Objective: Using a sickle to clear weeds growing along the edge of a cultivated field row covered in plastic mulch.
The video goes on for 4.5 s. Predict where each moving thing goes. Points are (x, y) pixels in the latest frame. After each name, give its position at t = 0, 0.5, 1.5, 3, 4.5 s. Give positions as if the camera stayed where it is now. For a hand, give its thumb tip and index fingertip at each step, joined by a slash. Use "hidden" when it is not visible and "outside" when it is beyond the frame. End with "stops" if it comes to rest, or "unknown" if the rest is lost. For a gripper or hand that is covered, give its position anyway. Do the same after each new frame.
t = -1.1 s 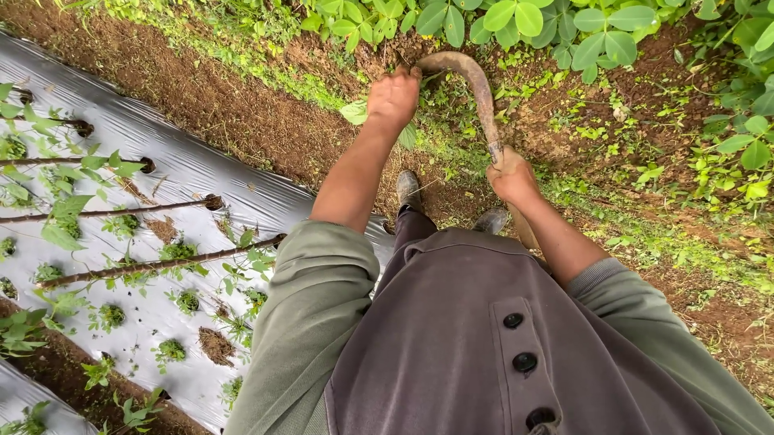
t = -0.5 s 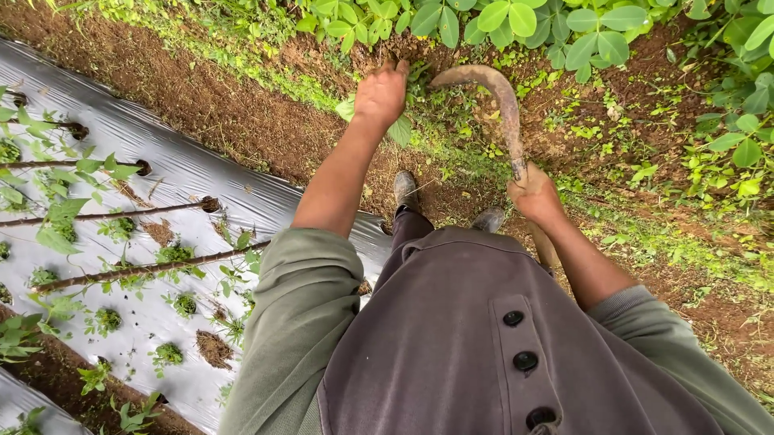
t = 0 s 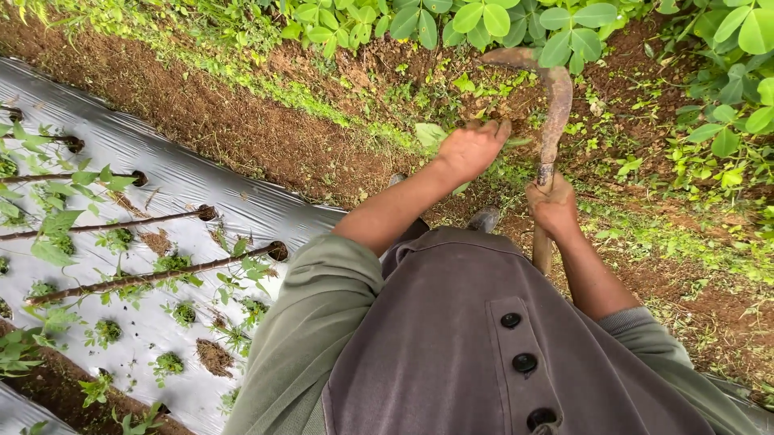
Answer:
curved sickle with wooden handle: (550, 140) (541, 148) (558, 175) (596, 155) (652, 185)
handful of leafy weeds: (450, 145) (432, 111) (420, 137) (476, 79) (500, 122)
left hand: (482, 138)/(500, 125) (459, 93)/(472, 80) (453, 114)/(451, 113) (496, 81)/(503, 84) (544, 131)/(536, 132)
right hand: (530, 187)/(533, 187) (523, 191)/(531, 191) (548, 222)/(547, 218) (547, 194)/(550, 194) (617, 224)/(622, 223)

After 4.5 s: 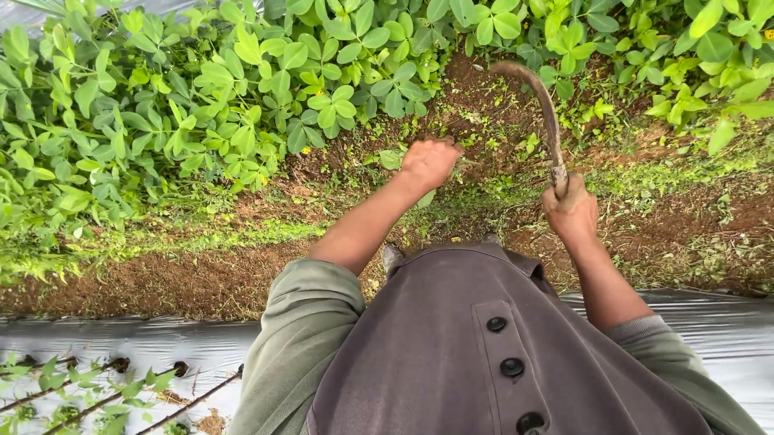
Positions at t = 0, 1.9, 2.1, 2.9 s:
curved sickle with wooden handle: (555, 147) (564, 91) (551, 90) (522, 91)
handful of leafy weeds: (414, 167) (461, 40) (442, 26) (440, 53)
left hand: (447, 155)/(446, 159) (428, 23)/(472, 11) (420, 21)/(461, 3) (428, 56)/(451, 47)
right hand: (552, 190)/(558, 187) (550, 139)/(557, 145) (552, 137)/(557, 140) (529, 130)/(530, 130)

